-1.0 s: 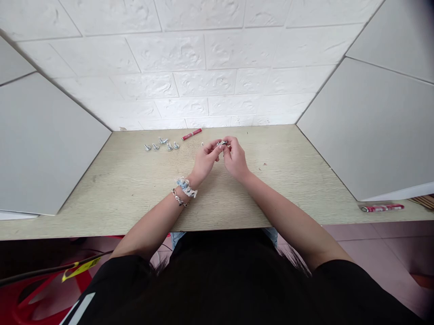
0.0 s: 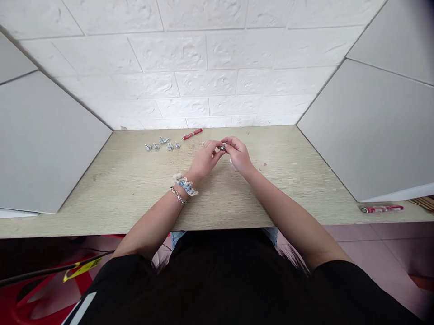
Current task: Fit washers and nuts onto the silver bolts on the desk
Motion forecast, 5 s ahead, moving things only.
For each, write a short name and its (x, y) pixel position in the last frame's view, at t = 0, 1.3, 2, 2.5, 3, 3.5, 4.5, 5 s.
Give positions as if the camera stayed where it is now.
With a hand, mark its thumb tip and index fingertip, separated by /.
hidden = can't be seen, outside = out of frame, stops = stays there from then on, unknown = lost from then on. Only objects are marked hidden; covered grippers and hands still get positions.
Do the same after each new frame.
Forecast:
right hand: (225, 145)/(222, 143) (218, 145)/(217, 149) (220, 144)/(214, 149) (215, 148)/(216, 150) (220, 143)/(214, 149) (225, 140)/(218, 147) (221, 147)/(215, 150) (221, 147)/(215, 150)

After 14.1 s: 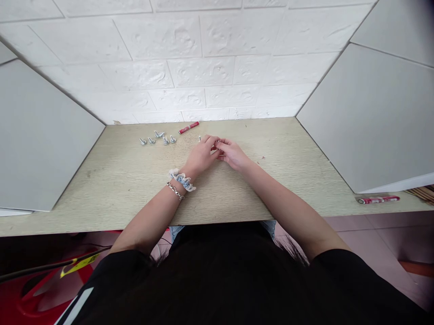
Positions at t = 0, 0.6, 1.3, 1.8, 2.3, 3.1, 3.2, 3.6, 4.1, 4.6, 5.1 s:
left hand: (218, 151)/(221, 142) (217, 147)/(218, 139) (218, 149)/(221, 140) (215, 146)/(215, 137) (217, 147)/(219, 138) (216, 145)/(217, 137) (215, 144)/(215, 135) (219, 147)/(219, 138) (216, 145)/(215, 135) stops
right hand: (212, 142)/(215, 146) (219, 139)/(215, 143) (214, 141)/(212, 144) (219, 138)/(215, 141) (214, 140)/(212, 142) (217, 137)/(213, 142) (221, 136)/(216, 140) (217, 139)/(215, 140) (224, 136)/(220, 138) stops

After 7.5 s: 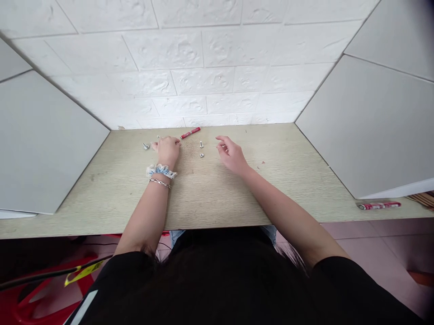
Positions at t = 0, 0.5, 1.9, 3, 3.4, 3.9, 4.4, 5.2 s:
silver bolt: (201, 144) (201, 144) (202, 144) hidden hidden (215, 148) (217, 147) (221, 147)
small silver nut: hidden (230, 159) (230, 156) hidden hidden (220, 146) (219, 146) (223, 147)
left hand: (179, 144)/(180, 145) (200, 146)/(198, 145) (202, 140)/(203, 137) (216, 155)/(219, 150) (216, 152)/(220, 143) (216, 150)/(219, 143) (217, 146)/(218, 145) (220, 148)/(222, 148)
right hand: (219, 148)/(214, 140) (241, 135)/(234, 132) (226, 163)/(230, 158) (216, 153)/(216, 150) (216, 150)/(213, 151) (221, 146)/(222, 143) (221, 144)/(221, 142) (222, 137)/(223, 151)

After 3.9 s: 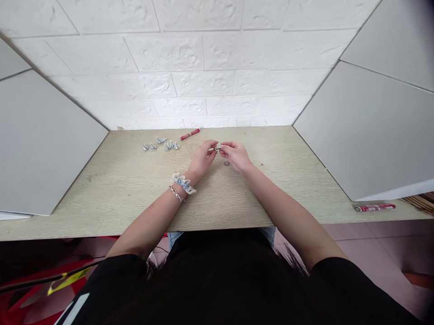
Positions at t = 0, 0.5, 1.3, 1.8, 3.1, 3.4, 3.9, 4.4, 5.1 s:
left hand: (215, 152)/(219, 144) (217, 147)/(218, 146) (219, 149)/(222, 149) (215, 146)/(217, 147) (212, 143)/(215, 146) (212, 144)/(215, 146) (211, 142)/(214, 145) stops
right hand: (221, 147)/(221, 145) (221, 146)/(220, 144) (222, 138)/(223, 152) (219, 145)/(219, 153) (219, 147)/(217, 144) (218, 148)/(217, 144) (216, 148)/(216, 145) (215, 149)/(217, 148) (215, 151)/(215, 147)

